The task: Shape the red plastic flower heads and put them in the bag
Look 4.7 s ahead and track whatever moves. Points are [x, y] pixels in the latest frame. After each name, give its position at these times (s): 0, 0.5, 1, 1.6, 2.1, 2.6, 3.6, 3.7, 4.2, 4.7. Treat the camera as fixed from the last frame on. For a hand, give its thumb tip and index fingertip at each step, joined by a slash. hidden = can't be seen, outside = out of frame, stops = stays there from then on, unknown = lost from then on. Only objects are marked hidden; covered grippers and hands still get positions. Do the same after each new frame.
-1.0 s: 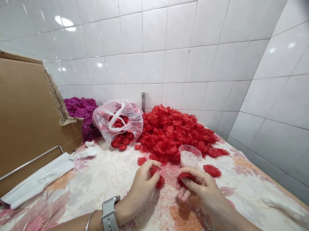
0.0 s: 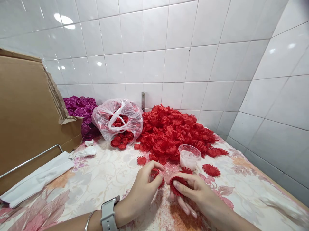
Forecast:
stack of red plastic flower heads: [178, 185] [184, 183] [180, 193] [186, 178] [183, 176] [178, 183] [183, 187] [183, 187] [180, 186] [182, 178]
red plastic flower head: hidden hidden hidden [170, 178] [155, 175] [156, 180] hidden hidden hidden hidden
red plastic flower head: hidden hidden hidden hidden hidden hidden hidden hidden [171, 183] [154, 171]
left hand: [162, 174]/[166, 174] [168, 177]/[171, 179] [183, 200]/[176, 192] [175, 177]/[170, 182] [163, 175]/[169, 170] [170, 183]/[173, 182] [179, 196]/[172, 188] [179, 194]/[176, 191] [174, 178]/[165, 183] [161, 166]/[158, 164]
right hand: [169, 179]/[172, 195] [171, 175]/[183, 193] [170, 194]/[181, 198] [181, 164]/[182, 182] [174, 171]/[176, 182] [170, 180]/[173, 194] [168, 181]/[183, 200] [168, 180]/[181, 200] [171, 175]/[170, 193] [176, 166]/[176, 180]

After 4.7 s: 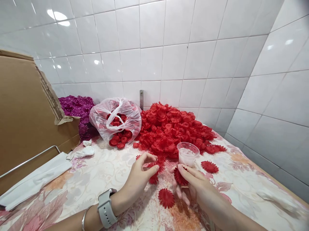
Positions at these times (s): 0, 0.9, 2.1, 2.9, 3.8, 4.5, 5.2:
stack of red plastic flower heads: [181, 176] [177, 178] [179, 184] [177, 181] [176, 178] [176, 181] [175, 184]
red plastic flower head: hidden hidden hidden [170, 179] [153, 177] [156, 182] hidden
left hand: [160, 165]/[157, 163] [171, 185]/[172, 188] [176, 192]/[174, 191] [171, 178]/[164, 181] [167, 175]/[169, 176] [171, 183]/[174, 186] [167, 180]/[167, 189]
right hand: [175, 164]/[175, 179] [170, 176]/[170, 184] [167, 181]/[179, 194] [171, 172]/[173, 185] [169, 174]/[173, 186] [168, 177]/[175, 189] [168, 179]/[174, 190]

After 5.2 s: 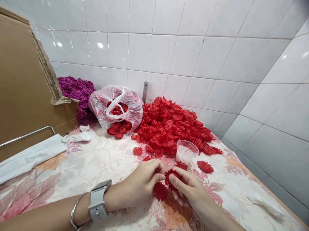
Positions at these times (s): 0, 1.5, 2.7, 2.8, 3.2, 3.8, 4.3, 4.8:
stack of red plastic flower heads: [171, 178] [176, 175] [172, 174] [171, 174] [173, 177] [170, 176] [179, 175] [175, 170]
red plastic flower head: hidden hidden hidden hidden hidden hidden [163, 170] [156, 171]
left hand: [163, 173]/[163, 182] [174, 170]/[172, 182] [167, 178]/[170, 178] [168, 178]/[170, 178] [169, 182]/[168, 183] [169, 177]/[163, 176] [165, 168]/[158, 174] [151, 169]/[161, 170]
right hand: [166, 173]/[168, 184] [173, 168]/[176, 184] [166, 171]/[169, 184] [166, 171]/[171, 184] [164, 173]/[174, 185] [164, 171]/[168, 184] [175, 164]/[173, 180] [169, 168]/[169, 175]

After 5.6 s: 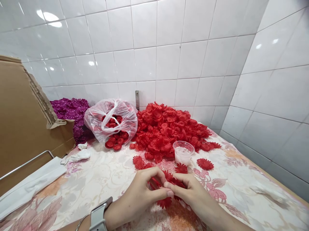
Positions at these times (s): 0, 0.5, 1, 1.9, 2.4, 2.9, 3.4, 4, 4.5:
stack of red plastic flower heads: [174, 183] [172, 180] [175, 178] [171, 176] [172, 177] [172, 178] [170, 180] [169, 176] [171, 173]
red plastic flower head: hidden [166, 175] [162, 175] [152, 178] [152, 179] [153, 183] hidden hidden hidden
red plastic flower head: hidden hidden hidden hidden hidden hidden hidden [160, 174] [150, 170]
left hand: [172, 191]/[168, 189] [167, 179]/[167, 193] [163, 171]/[162, 188] [165, 177]/[166, 181] [166, 178]/[167, 180] [172, 188]/[169, 185] [168, 183]/[167, 188] [160, 174]/[158, 175] [149, 175]/[157, 169]
right hand: [162, 182]/[176, 192] [164, 174]/[172, 187] [171, 169]/[173, 185] [168, 174]/[169, 180] [165, 175]/[169, 189] [163, 177]/[178, 196] [161, 179]/[174, 195] [166, 174]/[168, 186] [168, 168]/[170, 180]

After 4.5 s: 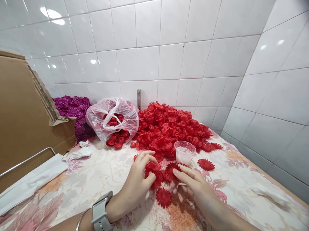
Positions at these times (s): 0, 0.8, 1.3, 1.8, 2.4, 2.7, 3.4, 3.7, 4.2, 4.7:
stack of red plastic flower heads: [172, 172] [172, 177] [172, 177] [171, 178] [179, 170] [178, 170] [172, 178] [171, 178] [174, 178] [171, 179]
red plastic flower head: [151, 169] [156, 184] [155, 184] hidden hidden hidden hidden hidden hidden hidden
red plastic flower head: hidden hidden hidden [167, 173] [154, 164] [148, 166] hidden hidden hidden hidden
left hand: [150, 174]/[158, 168] [165, 183]/[176, 183] [167, 182]/[172, 180] [170, 180]/[165, 182] [154, 165]/[151, 158] [153, 165]/[157, 161] [163, 185]/[169, 189] [164, 183]/[168, 186] [171, 191]/[172, 187] [168, 175]/[164, 182]
right hand: [169, 168]/[171, 180] [167, 180]/[168, 191] [166, 175]/[173, 187] [165, 174]/[172, 190] [172, 163]/[172, 171] [172, 167]/[168, 170] [167, 181]/[170, 191] [165, 179]/[172, 189] [164, 178]/[179, 189] [166, 174]/[172, 188]

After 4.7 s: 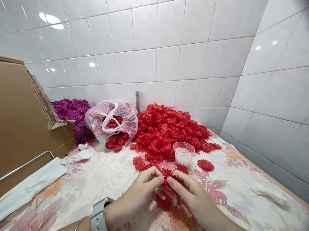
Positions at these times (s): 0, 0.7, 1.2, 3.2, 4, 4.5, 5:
stack of red plastic flower heads: [170, 180] [179, 170] [173, 179] [177, 177] [176, 172] [176, 174] [172, 178]
red plastic flower head: [165, 175] [150, 171] [152, 180] hidden hidden hidden hidden
red plastic flower head: hidden hidden hidden hidden [150, 171] [151, 173] [152, 184]
left hand: [167, 177]/[163, 184] [155, 169]/[156, 167] [164, 178]/[170, 180] unknown
right hand: [165, 175]/[172, 190] [172, 165]/[170, 172] [171, 176]/[163, 178] [174, 169]/[175, 188] [172, 168]/[173, 173] [170, 171]/[168, 171] [164, 177]/[171, 191]

